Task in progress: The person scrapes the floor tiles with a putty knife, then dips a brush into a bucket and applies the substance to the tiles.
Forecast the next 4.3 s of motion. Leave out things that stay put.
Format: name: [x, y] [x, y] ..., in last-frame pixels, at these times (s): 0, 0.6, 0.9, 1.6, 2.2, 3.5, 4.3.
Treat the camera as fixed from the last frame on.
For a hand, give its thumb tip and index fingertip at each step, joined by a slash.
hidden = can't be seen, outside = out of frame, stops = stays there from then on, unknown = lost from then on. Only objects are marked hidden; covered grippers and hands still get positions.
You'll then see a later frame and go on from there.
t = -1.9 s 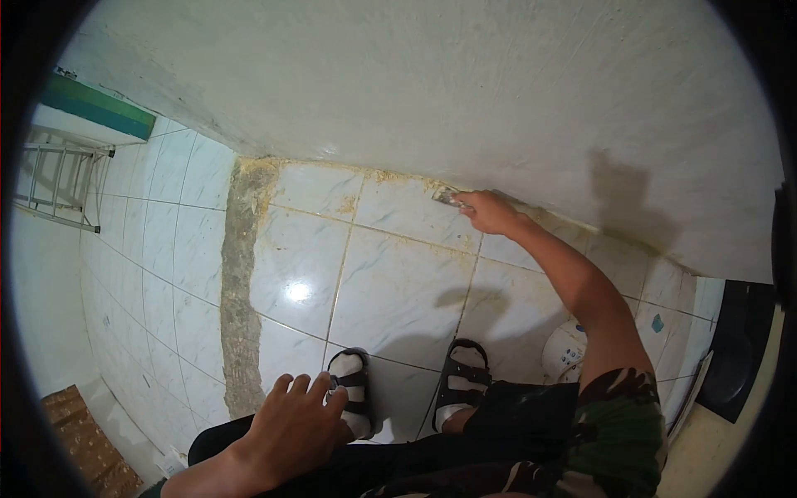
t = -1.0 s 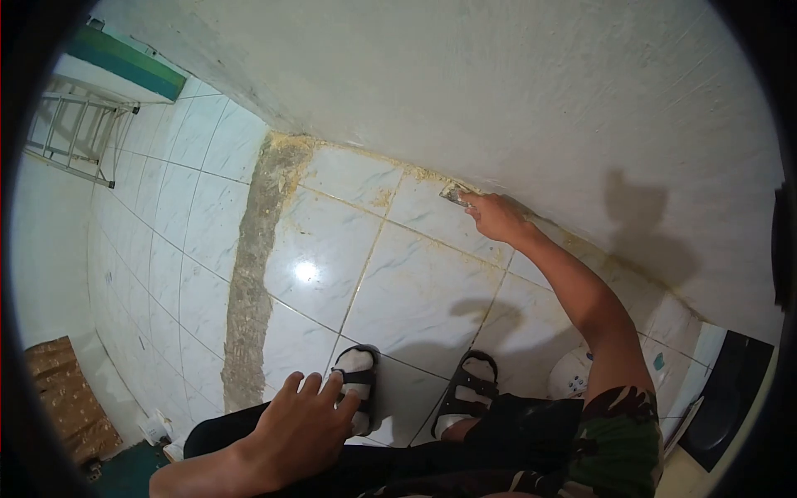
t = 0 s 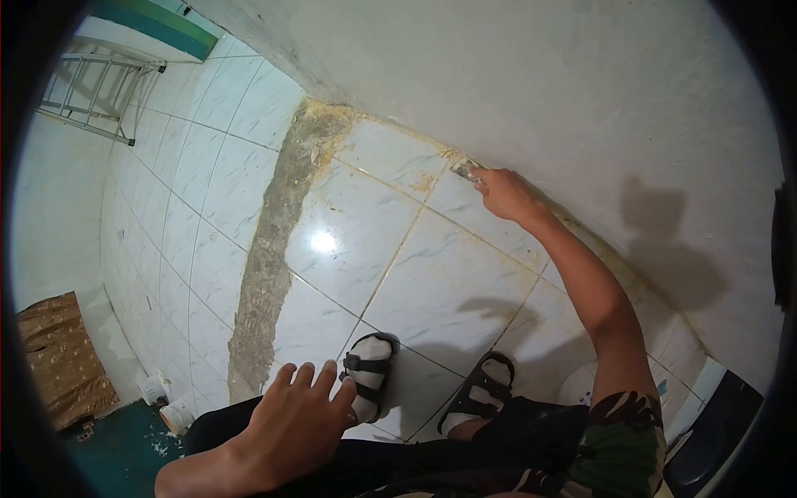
metal putty knife: [468, 172] [458, 170] [455, 172] [445, 183] [432, 203] [421, 239] [374, 317]
left hand: [350, 421]/[343, 384] [367, 417]/[368, 377] [369, 418]/[360, 378] [357, 428]/[351, 390] [352, 433]/[359, 397] [352, 479]/[377, 456] [307, 439]/[335, 418]
right hand: [476, 186]/[467, 172] [475, 186]/[462, 169] [475, 183]/[464, 177] [465, 190]/[465, 193] [448, 206]/[450, 208] [422, 252]/[427, 248] [362, 319]/[367, 326]

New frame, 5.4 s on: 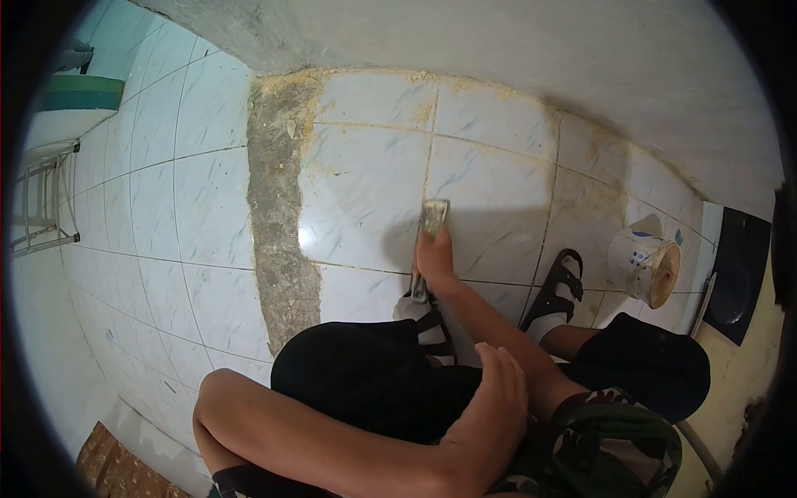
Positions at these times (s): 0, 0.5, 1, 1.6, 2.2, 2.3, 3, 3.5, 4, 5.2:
metal putty knife: [432, 223] [433, 212] [430, 232] [433, 221] [438, 180] [435, 199] [438, 186] [429, 233] [432, 225] [447, 144]
right hand: [420, 236]/[423, 239] [420, 220]/[424, 220] [419, 238]/[423, 240] [418, 231]/[424, 232] [421, 191]/[424, 193] [420, 206]/[425, 208] [420, 198]/[428, 197] [416, 243]/[426, 243] [428, 240]/[431, 241] [465, 155]/[452, 142]

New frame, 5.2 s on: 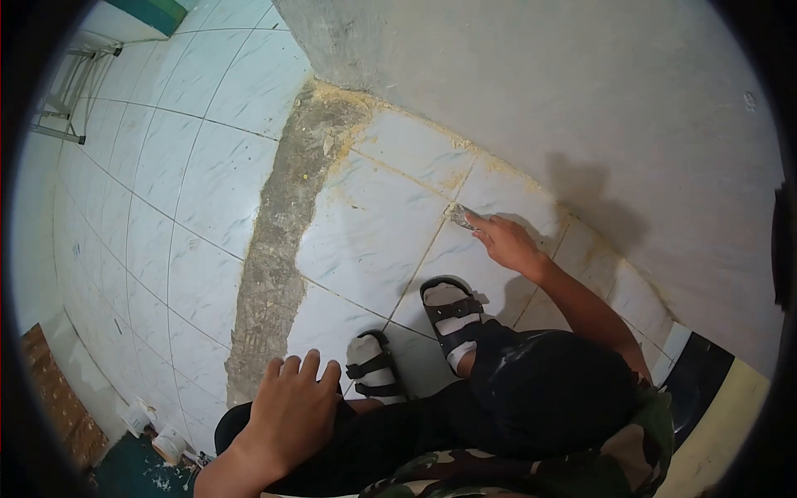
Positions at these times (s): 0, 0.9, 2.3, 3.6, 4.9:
metal putty knife: [464, 219] [450, 208] [353, 162] [385, 146] [349, 102]
left hand: [335, 402]/[328, 373] [347, 385]/[344, 345] [321, 379]/[314, 341] [326, 385]/[317, 343] [299, 388]/[288, 351]
right hand: [476, 236]/[469, 219] [463, 219]/[454, 205] [367, 170]/[355, 158] [395, 161]/[388, 143] [361, 115]/[356, 103]

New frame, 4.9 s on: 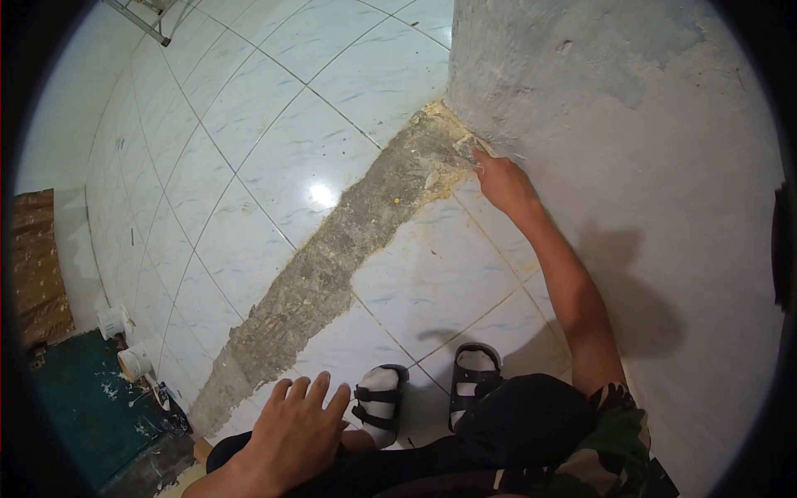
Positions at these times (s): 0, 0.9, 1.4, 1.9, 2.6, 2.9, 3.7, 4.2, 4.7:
metal putty knife: [472, 149] [546, 241] [527, 213] [546, 235] [561, 259] [564, 263] [566, 264] [549, 276] [545, 293]
left hand: [340, 427]/[341, 390] [373, 445]/[377, 409] [391, 447]/[402, 410] [387, 447]/[396, 410] [384, 449]/[393, 413] [388, 444]/[399, 410] [396, 444]/[409, 409] stops
right hand: [480, 169]/[478, 153] [551, 261]/[550, 241] [537, 233]/[531, 215] [554, 254]/[552, 236] [566, 279]/[565, 259] [570, 284]/[569, 263] [568, 283]/[568, 264] [552, 302]/[552, 280] [555, 310]/[549, 295]

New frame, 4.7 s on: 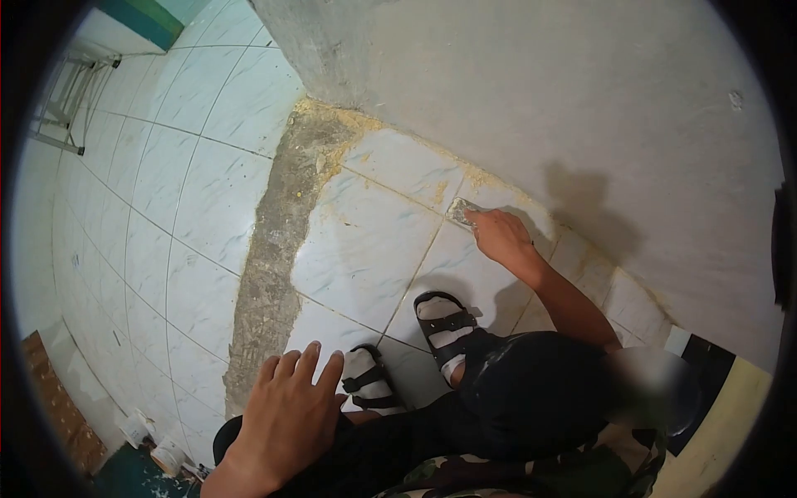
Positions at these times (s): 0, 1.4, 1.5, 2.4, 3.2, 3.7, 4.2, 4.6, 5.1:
metal putty knife: [464, 213] [469, 197] [461, 215] [468, 196] [456, 230] [459, 223] [467, 213] [460, 206] [459, 213]
right hand: [481, 224]/[471, 215] [486, 205]/[485, 208] [481, 222]/[480, 223] [490, 202]/[485, 203] [469, 238]/[471, 241] [468, 238]/[465, 238] [475, 228]/[472, 223] [479, 223]/[467, 209] [479, 240]/[465, 215]

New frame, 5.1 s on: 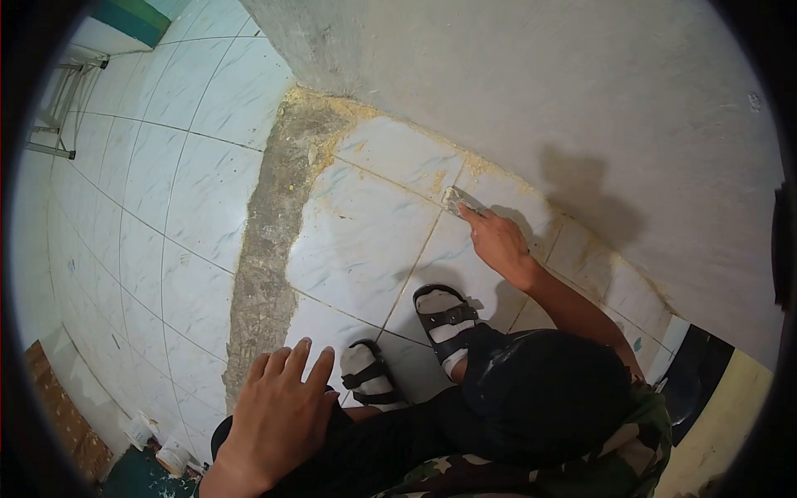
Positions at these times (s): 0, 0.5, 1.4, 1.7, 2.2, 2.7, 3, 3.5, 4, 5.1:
metal putty knife: [458, 203] [446, 195] [505, 264] [484, 245] [451, 212] [503, 265] [443, 232] [456, 244] [508, 284] [533, 278]
left hand: [332, 397]/[328, 356] [333, 398]/[330, 355] [319, 402]/[321, 360] [320, 400]/[319, 360] [324, 406]/[323, 365] [322, 405]/[319, 363] [322, 403]/[323, 360] [319, 403]/[320, 362] [321, 411]/[318, 370] [318, 420]/[321, 377]
right hand: [479, 231]/[465, 206] [467, 221]/[453, 198] [517, 281]/[510, 263] [496, 264]/[489, 246] [466, 228]/[457, 212] [513, 280]/[506, 264] [458, 252]/[450, 235] [468, 263]/[462, 244] [515, 304]/[511, 286] [537, 293]/[532, 278]

